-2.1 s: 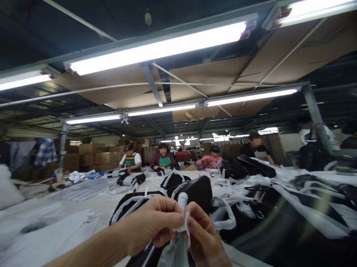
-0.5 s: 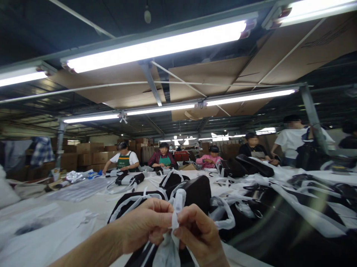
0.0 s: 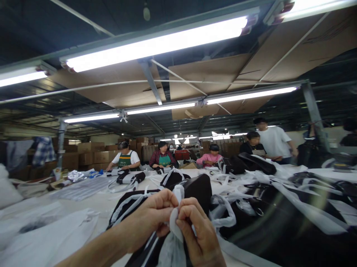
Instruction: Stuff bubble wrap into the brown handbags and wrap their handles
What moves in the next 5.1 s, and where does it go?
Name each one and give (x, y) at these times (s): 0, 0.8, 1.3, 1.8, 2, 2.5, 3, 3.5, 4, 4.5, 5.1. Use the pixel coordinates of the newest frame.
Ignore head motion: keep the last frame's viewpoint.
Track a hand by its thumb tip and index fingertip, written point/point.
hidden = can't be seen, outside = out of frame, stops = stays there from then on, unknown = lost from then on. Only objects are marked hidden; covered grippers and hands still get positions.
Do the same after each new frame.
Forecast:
dark brown handbag with wrapped handles: (157, 252) (158, 250) (162, 251) (162, 251) (160, 251) (158, 257) (158, 255) (158, 255) (157, 253) (167, 247) (170, 247)
white wrapping strip: (175, 219) (187, 220) (195, 221) (191, 221) (192, 220) (186, 222) (184, 217) (182, 217) (182, 215) (203, 213) (209, 218)
left hand: (182, 216)/(176, 211) (185, 223)/(179, 215) (193, 220)/(188, 213) (192, 224)/(183, 209) (192, 221)/(183, 208) (185, 222)/(185, 216) (186, 220)/(181, 213) (185, 219)/(179, 214) (183, 220)/(181, 213) (205, 216)/(200, 215) (208, 213)/(201, 215)
right hand: (181, 219)/(178, 227) (192, 219)/(191, 226) (195, 218)/(197, 222) (192, 218)/(191, 222) (194, 218)/(193, 224) (188, 215)/(188, 223) (187, 216)/(190, 215) (185, 218)/(185, 216) (188, 214)/(185, 217) (211, 219)/(210, 210) (217, 217)/(216, 215)

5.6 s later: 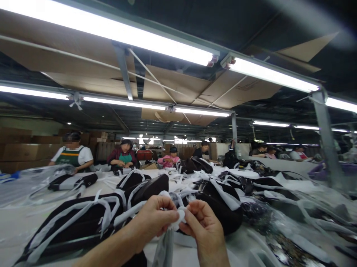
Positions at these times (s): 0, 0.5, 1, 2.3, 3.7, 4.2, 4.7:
dark brown handbag with wrapped handles: (137, 260) (126, 263) (107, 255) outside outside outside outside
white wrapping strip: (180, 216) (177, 218) (165, 215) (169, 216) (94, 184) (78, 177) (74, 161)
left hand: (180, 216)/(175, 217) (175, 222)/(169, 222) (169, 214)/(164, 211) (158, 224)/(160, 219) (97, 156)/(96, 165) (85, 155)/(83, 166) (78, 142)/(76, 145)
right hand: (185, 208)/(189, 207) (181, 212)/(187, 214) (170, 220)/(170, 232) (178, 208)/(179, 216) (96, 186)/(99, 207) (94, 171)/(92, 186) (74, 170)/(84, 178)

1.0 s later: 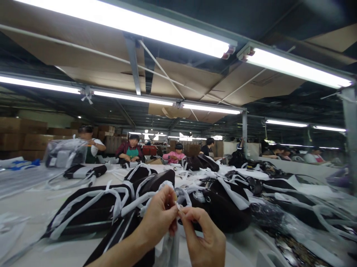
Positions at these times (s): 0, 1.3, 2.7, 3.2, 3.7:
dark brown handbag with wrapped handles: (124, 241) (118, 266) (96, 259) outside outside
white wrapping strip: (178, 209) (183, 210) (110, 174) (98, 166) (93, 151)
left hand: (183, 208)/(177, 205) (173, 216)/(174, 212) (111, 147)/(111, 156) (106, 145)/(103, 155) (95, 133)/(93, 136)
right hand: (184, 214)/(184, 225) (191, 203)/(193, 210) (113, 176)/(115, 196) (113, 161)/(110, 175) (94, 159)/(101, 167)

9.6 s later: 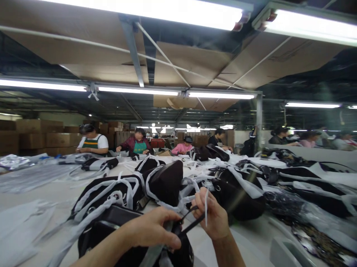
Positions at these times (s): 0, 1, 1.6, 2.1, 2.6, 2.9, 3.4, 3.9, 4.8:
dark brown handbag with wrapped handles: (128, 239) (130, 235) (130, 235) (133, 233) (133, 234) (133, 234) (132, 238) (134, 240) (135, 231)
white wrapping strip: (206, 205) (215, 195) (200, 209) (200, 207) (198, 211) (198, 211) (202, 207) (197, 213) (211, 206)
right hand: (207, 199)/(207, 206) (225, 191)/(223, 178) (207, 223)/(203, 223) (210, 219)/(202, 211) (206, 232)/(197, 221) (206, 226)/(197, 219) (205, 218)/(197, 217) (204, 211)/(199, 216) (213, 204)/(214, 209)

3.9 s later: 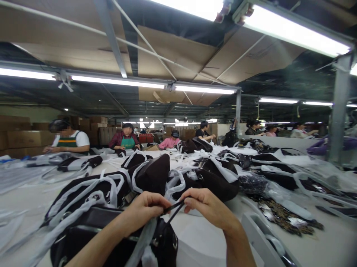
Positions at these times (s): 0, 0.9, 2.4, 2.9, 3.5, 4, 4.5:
dark brown handbag with wrapped handles: (112, 239) (112, 230) (107, 228) (109, 229) (108, 231) (105, 233) (109, 235)
white wrapping strip: (177, 202) (190, 195) (179, 190) (178, 186) (170, 190) (171, 199) (177, 205)
left hand: (162, 216)/(174, 213) (178, 202)/(174, 206) (174, 198)/(170, 204) (172, 200)/(168, 206) (173, 199)/(167, 206) (173, 202)/(168, 209) (170, 214)/(170, 200)
right hand: (184, 200)/(180, 204) (192, 192)/(193, 196) (186, 182)/(176, 178) (186, 183)/(176, 179) (180, 186)/(169, 186) (179, 203)/(166, 194) (179, 210)/(170, 207)

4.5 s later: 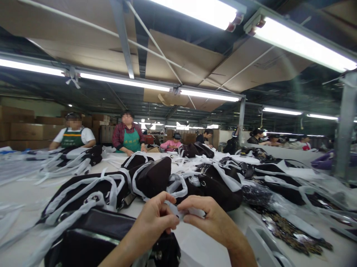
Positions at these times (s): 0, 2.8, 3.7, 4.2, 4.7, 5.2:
dark brown handbag with wrapped handles: (112, 240) outside outside outside outside outside
right hand: (186, 218)/(176, 213) outside unknown

